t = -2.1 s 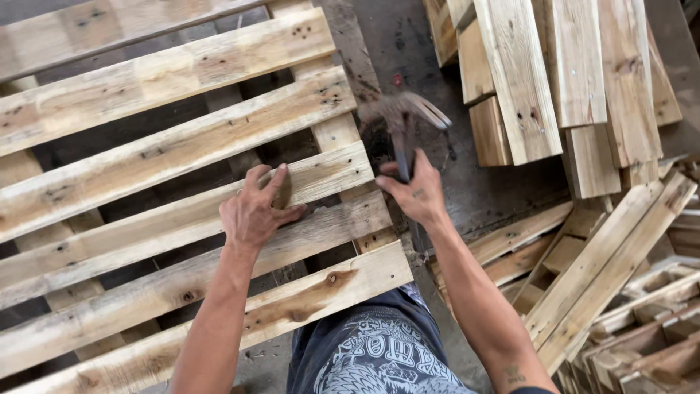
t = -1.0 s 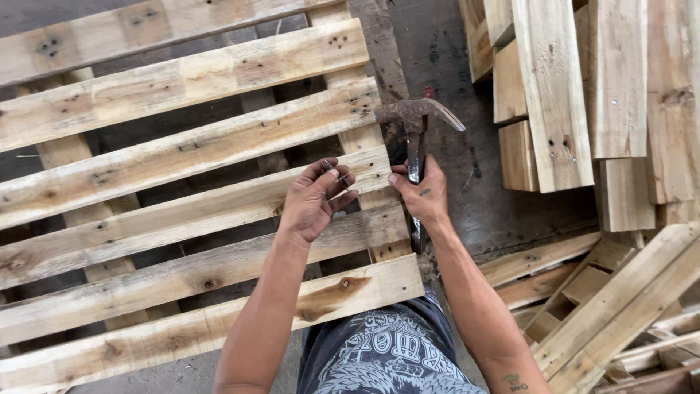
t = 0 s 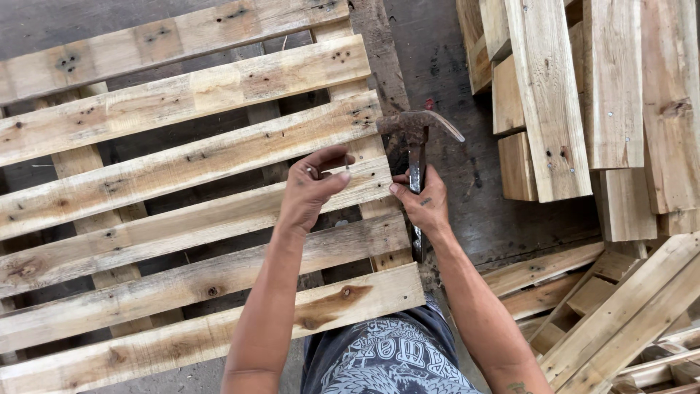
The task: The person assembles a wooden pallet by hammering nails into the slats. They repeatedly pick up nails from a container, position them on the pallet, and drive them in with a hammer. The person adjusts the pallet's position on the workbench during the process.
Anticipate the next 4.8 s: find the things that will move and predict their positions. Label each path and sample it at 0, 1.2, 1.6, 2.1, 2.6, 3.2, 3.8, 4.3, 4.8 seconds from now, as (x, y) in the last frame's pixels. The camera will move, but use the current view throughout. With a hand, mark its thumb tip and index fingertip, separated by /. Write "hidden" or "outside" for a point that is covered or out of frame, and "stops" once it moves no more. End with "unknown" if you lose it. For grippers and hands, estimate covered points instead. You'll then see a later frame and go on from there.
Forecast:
rusty claw hammer: (417, 156) (497, 163) (448, 179) (462, 199) (459, 187) (434, 168) (563, 216) (491, 183) (441, 185)
handful of nails: (325, 167) (367, 176) (369, 177) hidden hidden hidden hidden hidden hidden
left hand: (344, 175)/(343, 156) (368, 170)/(377, 164) (368, 173)/(377, 164) (343, 172)/(342, 157) (335, 169)/(330, 174) (337, 163)/(331, 169) (342, 167)/(337, 175) (343, 167)/(337, 176) (333, 153)/(304, 117)
right hand: (395, 185)/(406, 176) (469, 210)/(477, 194) (440, 213)/(454, 201) (456, 229)/(470, 217) (425, 199)/(432, 192) (433, 200)/(447, 191) (578, 215)/(549, 209) (437, 188)/(448, 182) (428, 210)/(433, 206)

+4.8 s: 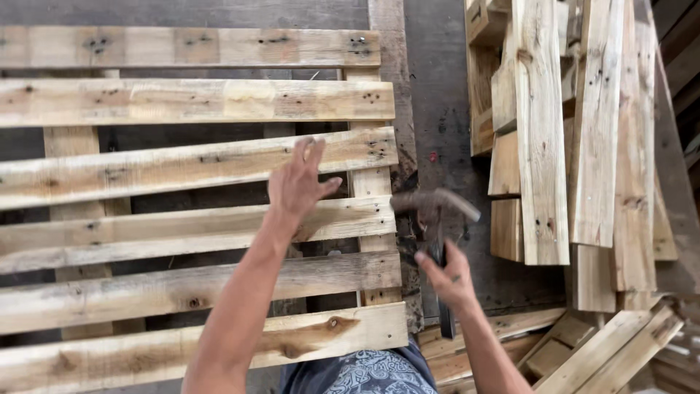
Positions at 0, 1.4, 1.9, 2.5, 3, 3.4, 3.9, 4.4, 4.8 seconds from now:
rusty claw hammer: (434, 232) (404, 147) (403, 146) (409, 149) (406, 151) (407, 151) (417, 150) (423, 157) (424, 153)
pale wooden slat with orange-brown streak: (180, 166) (165, 179) (185, 177) (156, 174) (156, 174) (156, 174) (156, 173) (196, 175) (189, 169)
pale wooden slat with yellow patches: (186, 101) (186, 101) (186, 101) (159, 111) (164, 120) (160, 115) (188, 113) stops
left hand: (337, 183)/(316, 144) (300, 205)/(299, 153) (305, 204)/(297, 154) (311, 143)/(296, 85) (297, 153)/(286, 93) (302, 151)/(282, 92) (331, 205)/(313, 141) (330, 212)/(318, 159) (331, 208)/(321, 154)
right hand: (419, 254)/(424, 251) (380, 171)/(394, 166) (384, 171)/(396, 166) (381, 171)/(393, 163) (378, 174)/(390, 166) (380, 175)/(391, 169) (388, 176)/(400, 164) (391, 178)/(407, 170) (392, 178)/(412, 165)

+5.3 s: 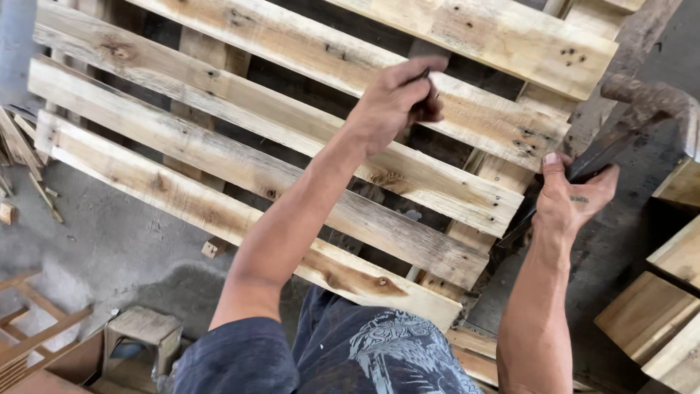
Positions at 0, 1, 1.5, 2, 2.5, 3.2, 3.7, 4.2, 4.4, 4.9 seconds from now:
rusty claw hammer: (618, 137) (596, 138) (598, 141) outside outside outside outside outside (608, 164) (592, 164)
handful of nails: (427, 101) (519, 101) (516, 108) (520, 119) (517, 116) (505, 67) stops
left hand: (427, 82)/(440, 64) (534, 107)/(536, 101) (526, 115)/(533, 108) (532, 118)/(547, 112) (530, 110)/(545, 95) (504, 68)/(509, 57) (507, 69)/(510, 61) (505, 75)/(508, 67) (516, 61)/(520, 55) (506, 71)/(509, 64)
right hand: (551, 153)/(583, 147) (536, 152)/(563, 155) (536, 157)/(563, 158) (672, 237)/(679, 217) (648, 229)/(660, 219) outside outside (655, 210)/(649, 207) (581, 187)/(605, 188) (558, 197)/(579, 197)

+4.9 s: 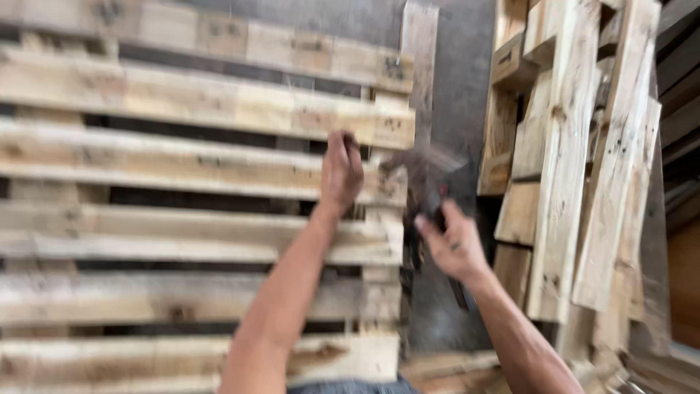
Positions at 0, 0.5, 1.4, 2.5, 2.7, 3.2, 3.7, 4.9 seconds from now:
rusty claw hammer: (429, 192) (434, 197) (435, 206) (417, 127) (421, 127) (425, 130) (431, 130) (514, 114)
handful of nails: (350, 142) (352, 144) hidden (292, 108) (312, 125) (332, 129) (375, 115) (379, 118)
left hand: (350, 145)/(349, 141) (353, 147)/(352, 144) (321, 162)/(330, 106) (326, 117)/(311, 95) (312, 111)/(320, 101) (355, 123)/(348, 123) (387, 111)/(386, 111) (387, 119)/(385, 115)
right hand: (420, 221)/(432, 216) (421, 226)/(437, 230) (416, 226)/(419, 231) (384, 155)/(399, 142) (386, 155)/(402, 142) (393, 155)/(407, 150) (396, 156)/(412, 152) (475, 159)/(481, 157)

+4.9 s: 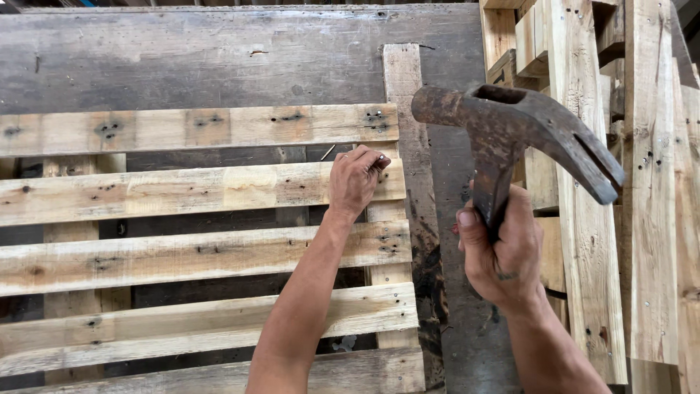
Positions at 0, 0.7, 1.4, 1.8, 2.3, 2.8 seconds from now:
rusty claw hammer: (501, 159) (525, 132) (431, 177) (432, 181) (406, 190) (443, 182)
handful of nails: (376, 163) (343, 149) (342, 145) (339, 143) hidden hidden
left hand: (384, 163)/(382, 159) (352, 163)/(343, 121) (344, 152)/(343, 115) (340, 154)/(337, 116) (336, 146)/(321, 105) (336, 145)/(316, 102)
right hand: (467, 214)/(475, 207) (472, 188)/(487, 180) (430, 199)/(442, 198) (422, 198)/(442, 181) (409, 211)/(424, 193) (436, 206)/(454, 199)

